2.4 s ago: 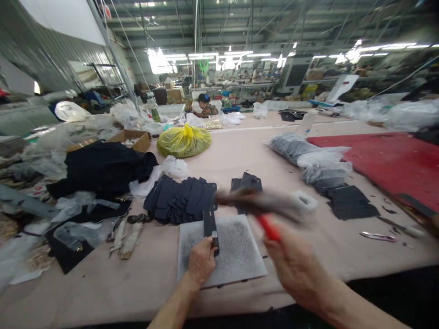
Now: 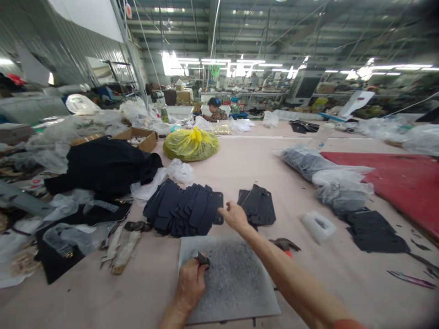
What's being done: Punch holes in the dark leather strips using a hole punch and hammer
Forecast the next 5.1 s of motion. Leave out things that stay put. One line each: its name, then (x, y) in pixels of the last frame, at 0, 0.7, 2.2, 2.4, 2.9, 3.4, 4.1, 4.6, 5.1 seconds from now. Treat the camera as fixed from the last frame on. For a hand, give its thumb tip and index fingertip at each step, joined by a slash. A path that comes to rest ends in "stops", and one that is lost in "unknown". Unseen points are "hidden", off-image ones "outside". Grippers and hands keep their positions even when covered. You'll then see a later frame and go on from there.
red and black claw hammer: (289, 255) (289, 255) (289, 255) (289, 255) (289, 255) (326, 296) (386, 301) (328, 292) (302, 277)
metal hole punch: (202, 259) (202, 258) (210, 242) (211, 242) (214, 241) (218, 242) stops
dark leather strip: (217, 207) (223, 224) (218, 278) (219, 278) (219, 281) (222, 287) stops
left hand: (202, 264)/(207, 259) (202, 264)/(207, 259) (218, 248)/(221, 245) stops
right hand: (222, 208)/(227, 204) (230, 226)/(227, 211) (221, 294)/(223, 262) (221, 294)/(224, 261) (221, 294)/(223, 263) (307, 291)/(309, 288) (312, 267)/(306, 272) (317, 271)/(319, 285) (298, 273)/(299, 284)

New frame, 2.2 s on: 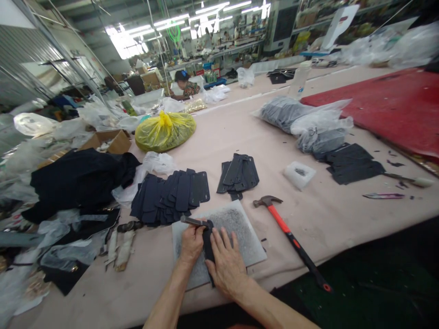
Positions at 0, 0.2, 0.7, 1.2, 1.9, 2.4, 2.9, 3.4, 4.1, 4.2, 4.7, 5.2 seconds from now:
red and black claw hammer: (288, 235) (288, 235) (288, 235) (287, 233) (266, 221) (232, 234) (278, 225) (280, 230) stops
metal hole punch: (194, 222) (195, 222) (199, 219) (204, 220) (205, 218) (205, 219) (203, 219) (195, 215) (186, 232) (186, 231) (191, 234) (196, 233)
dark leather strip: (209, 249) (210, 248) (209, 251) (212, 255) (212, 255) (212, 255) (212, 255) (210, 253) (200, 223) (201, 223) (201, 221) (201, 218)
left hand: (201, 225)/(206, 221) (202, 225)/(206, 221) (203, 225)/(207, 221) (203, 227)/(207, 223) (203, 227)/(207, 224) (203, 227)/(207, 224) (203, 227)/(206, 224) (199, 221)/(201, 220) (195, 235)/(199, 232) (196, 235)/(200, 232) (200, 237)/(204, 232) (202, 237)/(205, 230)
right hand: (212, 261)/(210, 235) (212, 261)/(210, 234) (212, 261)/(209, 236) (287, 235)/(289, 232) (253, 223)/(256, 227) (247, 228)/(258, 239) (276, 224)/(279, 232) (208, 264)/(204, 241) (204, 246)/(199, 217) (206, 249)/(202, 219) (212, 244)/(205, 227) (212, 244)/(205, 227)

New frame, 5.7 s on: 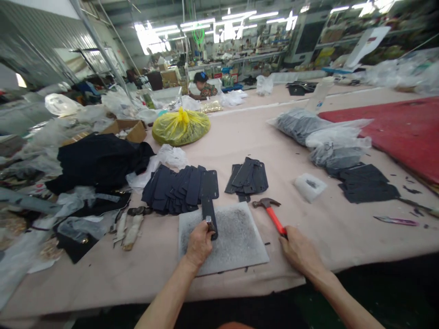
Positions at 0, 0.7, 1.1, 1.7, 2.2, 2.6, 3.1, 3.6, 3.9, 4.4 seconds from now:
red and black claw hammer: (282, 233) (246, 233) (264, 225) (280, 218) (293, 244) stops
metal hole punch: (209, 224) (212, 224) (211, 225) (207, 221) (195, 217) (191, 222) (194, 223) (203, 221) (201, 221) (199, 221)
left hand: (208, 231)/(213, 226) (208, 231)/(213, 228) (208, 231)/(213, 228) (208, 230)/(212, 225) (198, 220)/(201, 219) (199, 227)/(203, 223) (199, 227)/(203, 222) (204, 227)/(209, 222) stops
right hand: (281, 235)/(283, 235) (244, 233)/(255, 243) unknown

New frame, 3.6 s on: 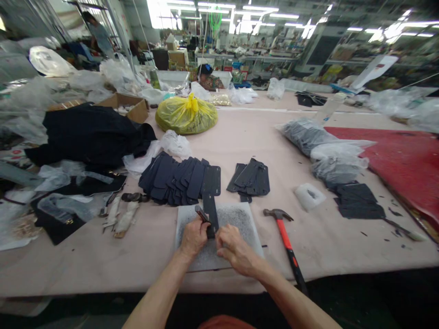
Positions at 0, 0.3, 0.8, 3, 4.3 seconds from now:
metal hole punch: (203, 216) (202, 215) (200, 215) (189, 216) (209, 189)
dark leather strip: (211, 215) (211, 215) (211, 215) hidden (230, 186)
dark leather strip: (213, 180) (213, 180) (213, 180) (213, 180) (231, 208)
left hand: (204, 221)/(209, 217) (205, 221)/(209, 217) (205, 221)/(209, 216) (194, 222)/(198, 218) (217, 199)/(219, 197)
right hand: (223, 247)/(221, 249) (261, 274)/(261, 281) (293, 313)/(291, 315) unknown

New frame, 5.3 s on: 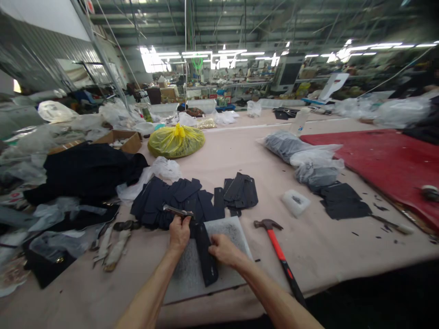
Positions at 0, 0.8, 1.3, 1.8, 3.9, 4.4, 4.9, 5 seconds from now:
red and black claw hammer: (282, 260) (282, 260) (282, 260) (282, 260) (280, 264) (256, 219) (233, 229) (245, 235)
metal hole punch: (178, 211) (178, 228) (191, 231) (189, 230) (199, 227) (200, 226) (200, 228) (200, 230)
left hand: (189, 216)/(190, 214) (187, 233)/(191, 231) (196, 234)/(199, 232) stops

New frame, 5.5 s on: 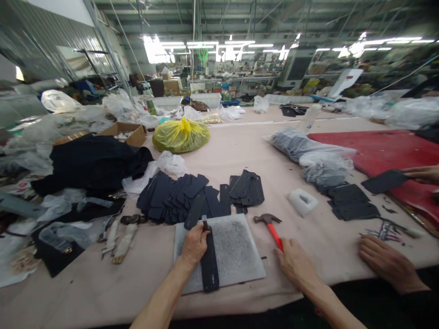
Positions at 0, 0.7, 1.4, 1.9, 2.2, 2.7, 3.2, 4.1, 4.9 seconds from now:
red and black claw hammer: (281, 248) (286, 254) (286, 254) (286, 254) (286, 254) (286, 254) (281, 257) hidden (288, 254)
metal hole punch: (205, 225) (196, 216) (198, 235) (199, 235) (200, 235) (208, 237) (210, 236) (213, 233) (208, 235)
dark leather strip: (209, 260) (208, 257) (208, 228) stops
left hand: (204, 230)/(208, 227) (201, 222)/(203, 222) (204, 241)/(208, 236) (206, 240)/(211, 236) (207, 240)/(211, 236) (209, 241)/(214, 236) (209, 243)/(213, 240) (208, 243)/(213, 240) (209, 241)/(212, 236)
right hand: (277, 245)/(278, 246) (210, 286)/(207, 249) (213, 254)/(212, 228) (218, 248)/(214, 229) (218, 248)/(214, 229) (223, 245)/(218, 229) (273, 246)/(276, 249) unknown

